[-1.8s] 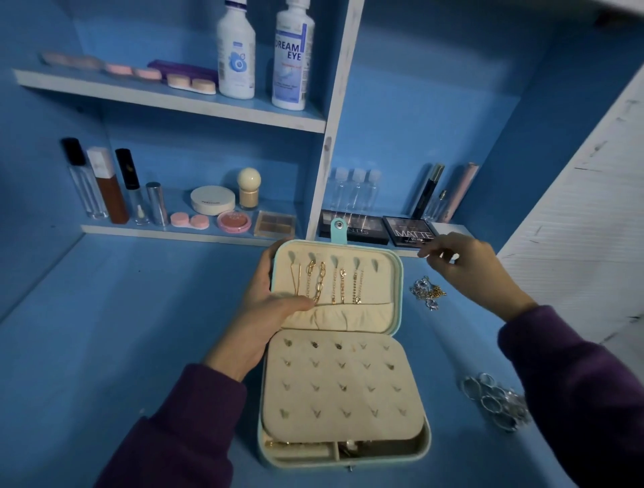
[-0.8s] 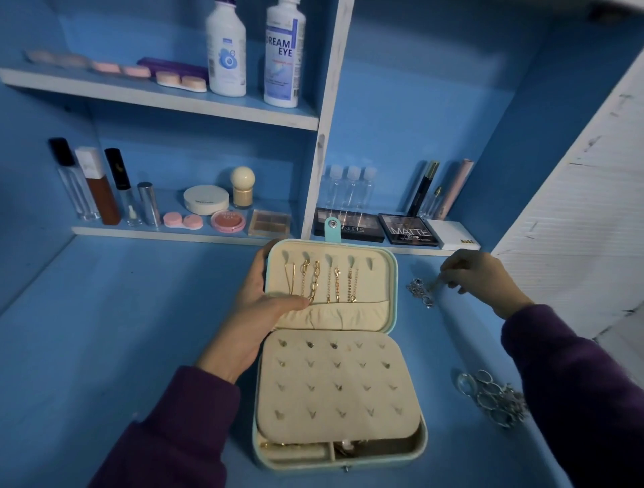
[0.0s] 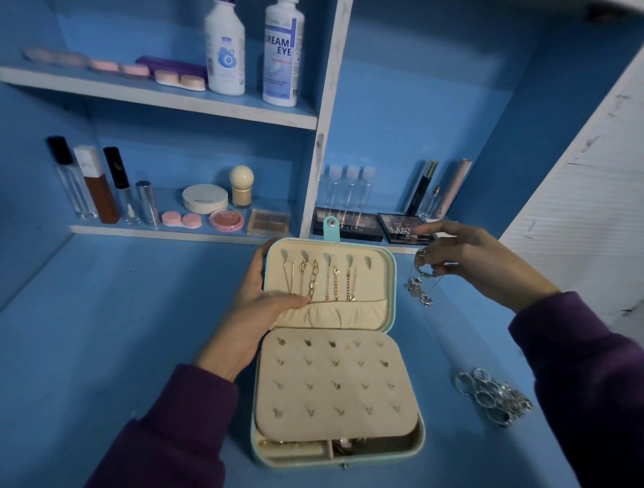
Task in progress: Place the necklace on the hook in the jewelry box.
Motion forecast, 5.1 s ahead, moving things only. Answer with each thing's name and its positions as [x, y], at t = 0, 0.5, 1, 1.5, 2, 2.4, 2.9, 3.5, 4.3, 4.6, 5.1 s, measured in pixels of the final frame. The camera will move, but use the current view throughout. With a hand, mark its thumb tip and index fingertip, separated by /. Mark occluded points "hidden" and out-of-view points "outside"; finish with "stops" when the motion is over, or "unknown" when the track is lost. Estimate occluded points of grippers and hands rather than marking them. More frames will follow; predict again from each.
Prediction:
gold chain necklace: [426, 272] [408, 282] [406, 282] [407, 270] [410, 267] [406, 260] [397, 244] [375, 261] [371, 277] stops
right hand: [424, 261]/[410, 236] [408, 265]/[394, 238] [407, 264]/[391, 242] [419, 247]/[400, 232] [409, 244]/[398, 224] [411, 241]/[400, 212] [407, 212]/[389, 187] [383, 232]/[368, 206] [378, 255]/[359, 225] [377, 251]/[366, 221] [372, 248]/[387, 220]

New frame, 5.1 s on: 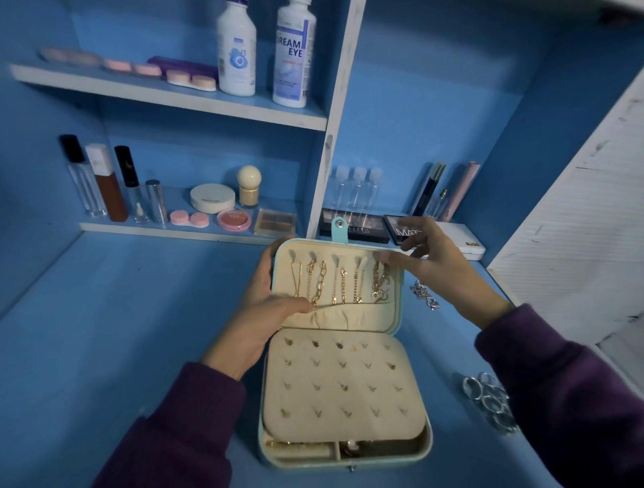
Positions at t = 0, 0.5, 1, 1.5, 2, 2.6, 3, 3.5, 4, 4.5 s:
left hand: [317, 307]/[301, 242] [316, 287]/[302, 242] [286, 253]/[301, 243] [286, 252]/[301, 243] [287, 250]/[302, 236] [287, 250]/[302, 234] [300, 256]/[301, 234] [300, 256]/[298, 238] [317, 262]/[302, 242] [326, 256]/[304, 239]
right hand: [380, 250]/[395, 222] [377, 308]/[371, 298] [381, 313]/[380, 312] [380, 315]/[379, 311] [383, 306]/[382, 306] [403, 269]/[399, 248] [381, 262]/[379, 250] [377, 259]/[377, 242] [364, 258]/[375, 243] [368, 256]/[383, 244]

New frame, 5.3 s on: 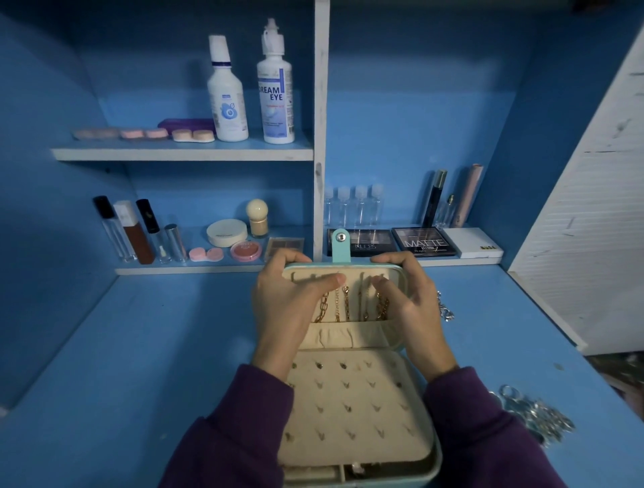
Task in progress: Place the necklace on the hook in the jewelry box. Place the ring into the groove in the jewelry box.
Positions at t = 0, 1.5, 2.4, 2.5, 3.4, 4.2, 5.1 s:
silver necklace with round pendant: hidden hidden [433, 301] [433, 301] [433, 282] [426, 211] [419, 357]
left hand: [345, 278]/[315, 261] [270, 288]/[286, 288] [283, 308]/[277, 284] [282, 308]/[279, 286] [301, 288]/[304, 267] [404, 296]/[413, 296] [426, 394]/[422, 406]
right hand: [372, 277]/[371, 264] [362, 301]/[381, 285] [427, 273]/[421, 270] [438, 281]/[436, 278] [436, 258]/[442, 255] [447, 150]/[458, 149] [418, 348]/[414, 343]

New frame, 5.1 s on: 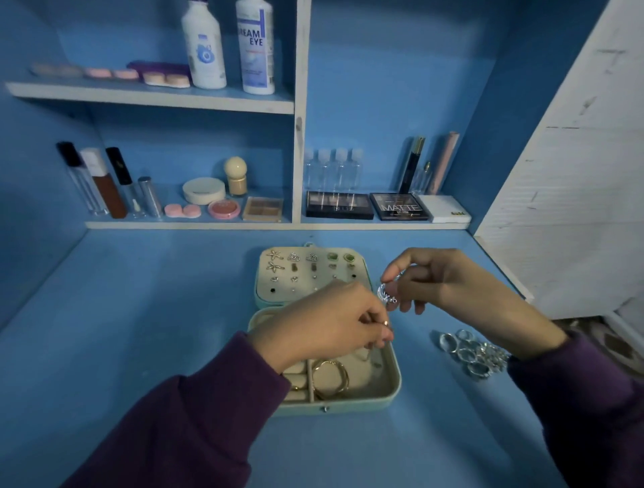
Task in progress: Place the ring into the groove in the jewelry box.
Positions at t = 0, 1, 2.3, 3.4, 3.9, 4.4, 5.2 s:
silver necklace with round pendant: [386, 298] [372, 360] stops
thin silver necklace: [396, 260] [396, 260] [393, 271] [395, 232] [401, 303] [398, 321] [373, 380]
left hand: [391, 331]/[387, 342] [346, 311]/[362, 306] [350, 289]/[366, 278] [358, 310]/[370, 314] [391, 380]/[399, 378] [381, 383]/[397, 370] [349, 344]/[362, 338]
right hand: [386, 290]/[383, 286] [361, 351]/[354, 348] [406, 248]/[407, 249] [438, 164]/[432, 150] [404, 262]/[390, 255] [407, 284]/[387, 278] [382, 315]/[364, 305]

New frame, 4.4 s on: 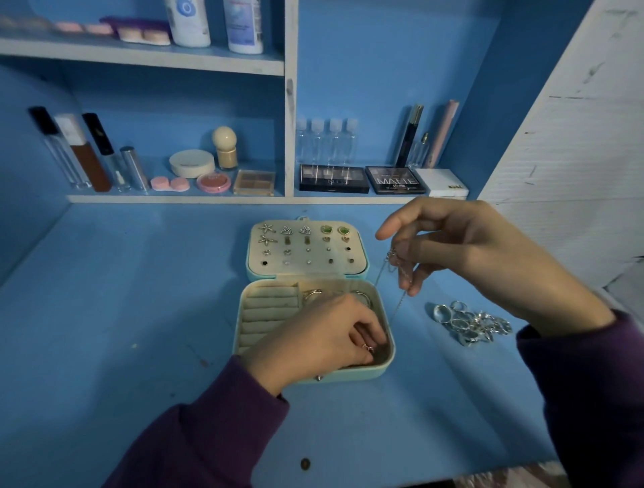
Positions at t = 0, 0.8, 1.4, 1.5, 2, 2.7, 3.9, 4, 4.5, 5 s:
thin silver necklace: [392, 287] [367, 344] [361, 352] [368, 343] stops
wide silver ring with black pattern: hidden hidden hidden hidden hidden [471, 333] [280, 276] [281, 278] [286, 285] [287, 288]
left hand: [375, 352]/[391, 340] [342, 314]/[356, 307] [279, 273]/[286, 255] [272, 278]/[269, 247] [263, 275]/[252, 244] [271, 275]/[262, 243] [296, 282]/[287, 266] [296, 286]/[288, 268] [289, 285]/[286, 274] [290, 293]/[285, 289]
right hand: [402, 251]/[382, 244] [376, 284]/[358, 273] [369, 340]/[342, 331] [371, 323]/[349, 313] [382, 311]/[366, 281] [460, 343]/[459, 332] [333, 241]/[324, 238] [346, 237]/[337, 233] [352, 241]/[342, 239] [352, 243]/[343, 241]

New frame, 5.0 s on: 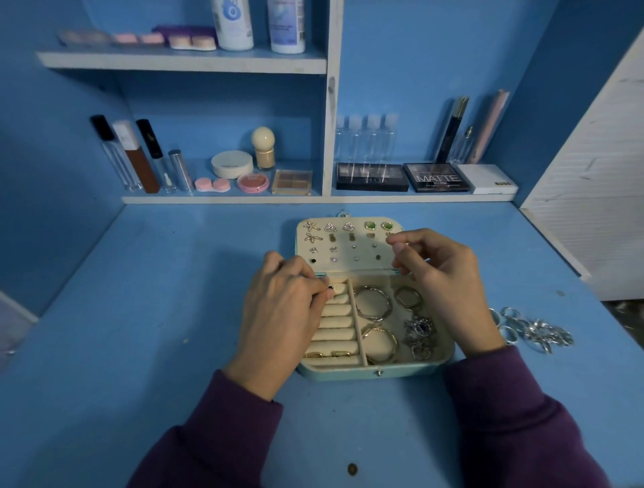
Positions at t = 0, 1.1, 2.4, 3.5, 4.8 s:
silver ring with dark stone: hidden [491, 317] [311, 292] [312, 297] [319, 300]
small silver ring: hidden [507, 332] [339, 291] [331, 297] [337, 300]
left hand: [331, 294]/[326, 290] [490, 291]/[499, 271] [316, 302]/[322, 281] [319, 301]/[326, 282] [322, 297]/[331, 280]
right hand: [396, 244]/[387, 243] [497, 346]/[512, 344] [345, 288]/[340, 287] [335, 293]/[334, 300] [340, 297]/[334, 290]

